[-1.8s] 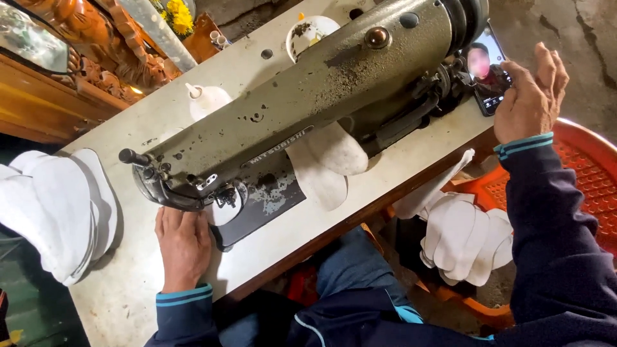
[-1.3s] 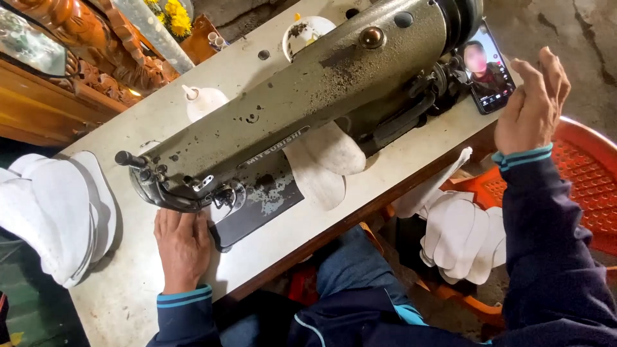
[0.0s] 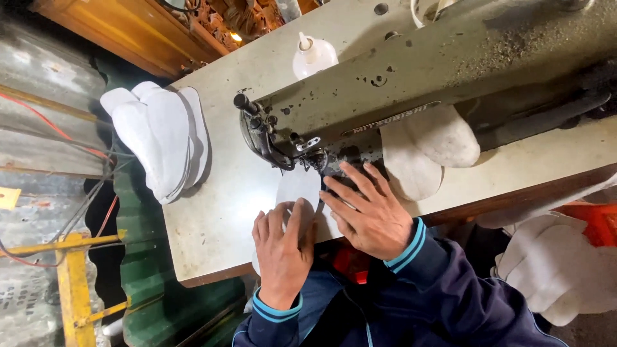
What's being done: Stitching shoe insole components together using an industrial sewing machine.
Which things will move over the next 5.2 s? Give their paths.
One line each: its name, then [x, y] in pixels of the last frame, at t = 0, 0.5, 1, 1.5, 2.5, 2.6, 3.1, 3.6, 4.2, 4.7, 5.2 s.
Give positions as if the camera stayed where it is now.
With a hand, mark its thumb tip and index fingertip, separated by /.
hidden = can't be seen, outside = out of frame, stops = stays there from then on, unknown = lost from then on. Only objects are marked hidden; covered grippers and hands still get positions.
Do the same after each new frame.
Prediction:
white fabric insole: [292, 207] [301, 204] [310, 220] [309, 214] [310, 200] [310, 199] [309, 193] [307, 187] [307, 182] [305, 175] [302, 171]
left hand: [310, 223]/[300, 202] [320, 230]/[315, 205] [309, 213]/[308, 191] [306, 204]/[300, 183] [307, 205]/[298, 182] [307, 205]/[298, 182] [306, 203]/[296, 181] [304, 203]/[300, 181] [302, 199]/[296, 179] [295, 186]/[291, 166] [295, 183]/[292, 161]
right hand: [333, 212]/[321, 193] [319, 209]/[320, 181] [325, 199]/[323, 176] [321, 211]/[319, 191] [320, 214]/[318, 193] [322, 214]/[317, 193] [321, 215]/[317, 193] [319, 216]/[319, 194] [320, 216]/[318, 198] [318, 216]/[315, 194] [310, 213]/[310, 182]

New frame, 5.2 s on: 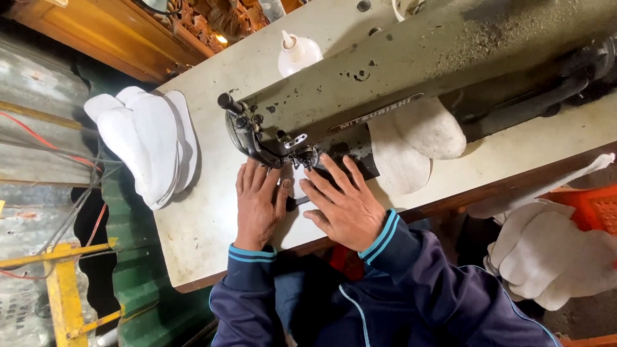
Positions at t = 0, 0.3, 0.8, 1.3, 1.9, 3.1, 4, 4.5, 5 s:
white fabric insole: [292, 172] [292, 171] [293, 170] [293, 168] [297, 205] [311, 199] [311, 191] [306, 183] [307, 178]
left hand: [286, 183]/[282, 162] [283, 178]/[280, 161] [283, 176]/[285, 163] [286, 182]/[285, 168] [293, 203]/[296, 187] [314, 236]/[311, 209] [313, 226]/[307, 201] [305, 203]/[293, 182] [292, 192]/[288, 171]
right hand: [302, 213]/[300, 182] [303, 214]/[304, 187] [300, 214]/[304, 180] [302, 215]/[303, 179] [317, 203]/[306, 182] [338, 280]/[328, 241] [346, 249]/[342, 226] [316, 238]/[319, 203] [317, 221]/[319, 190]

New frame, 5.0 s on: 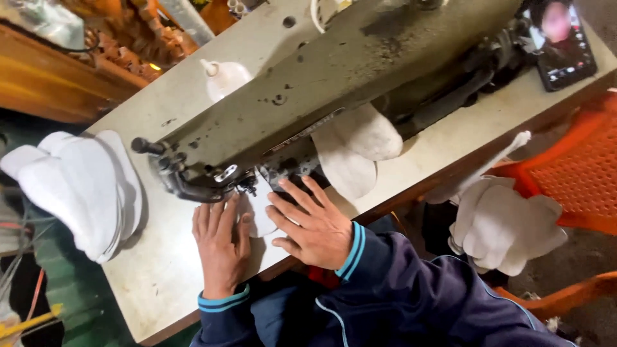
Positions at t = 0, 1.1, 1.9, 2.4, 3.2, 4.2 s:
white fabric insole: [255, 200] [245, 197] [228, 193] [224, 197] [234, 218] [242, 220]
left hand: [244, 217]/[237, 196] [234, 208]/[236, 188] [233, 203]/[230, 186] [239, 211]/[230, 194] [256, 230]/[244, 215] [241, 242]/[240, 218]

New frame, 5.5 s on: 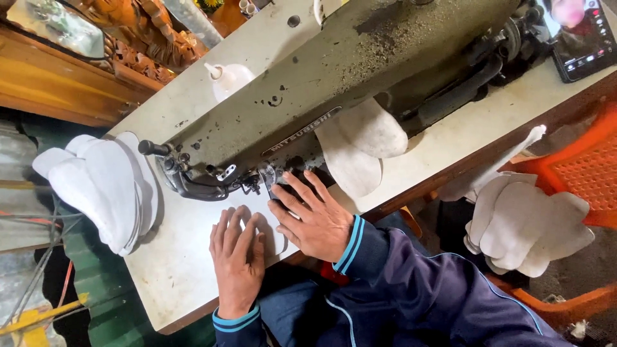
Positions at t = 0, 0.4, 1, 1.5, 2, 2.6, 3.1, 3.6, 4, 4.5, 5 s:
white fabric insole: [258, 212] [255, 205] [256, 207] [258, 205] [253, 197] [250, 196] [247, 191] [243, 189] [238, 190] [238, 202] [244, 212]
left hand: [258, 237]/[256, 216] [260, 236]/[257, 215] [257, 232]/[251, 211] [253, 224]/[248, 204] [253, 215]/[243, 199] [245, 207]/[242, 196] [241, 202]/[246, 201] [245, 202]/[245, 199] [249, 211]/[244, 199] [258, 221]/[251, 202] [265, 230]/[251, 212]

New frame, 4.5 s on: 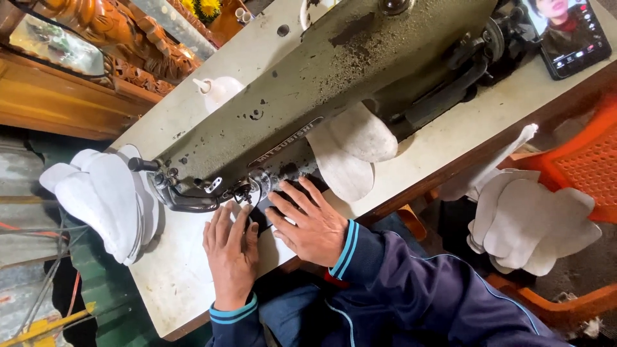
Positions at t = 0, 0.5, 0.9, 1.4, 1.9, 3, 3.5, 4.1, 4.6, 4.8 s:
white fabric insole: [234, 209] [240, 218] [263, 237] [266, 226] [264, 218] [261, 214] [258, 209] [252, 204] stops
left hand: [254, 227]/[247, 208] [261, 236]/[247, 219] [268, 240]/[254, 222] [271, 243]/[262, 223] [272, 242]/[262, 221] [262, 237]/[252, 215] [251, 231]/[245, 209] [249, 223]/[237, 203] [249, 219]/[235, 202] [252, 224]/[238, 205]

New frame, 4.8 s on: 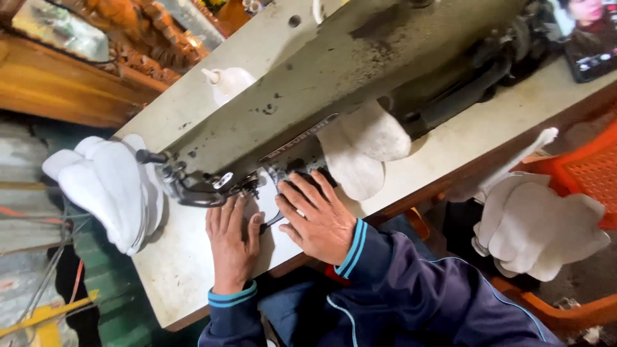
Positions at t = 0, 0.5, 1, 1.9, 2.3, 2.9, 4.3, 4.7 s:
white fabric insole: [258, 196] [253, 193] [249, 191] [239, 192] [211, 206] [240, 214] [254, 219] [254, 217]
left hand: [257, 218]/[243, 198] [249, 211]/[242, 191] [247, 206]/[239, 186] [251, 213]/[239, 198] [256, 220]/[238, 204] [266, 231]/[251, 213] [281, 269]/[258, 243] [285, 270]/[261, 245]

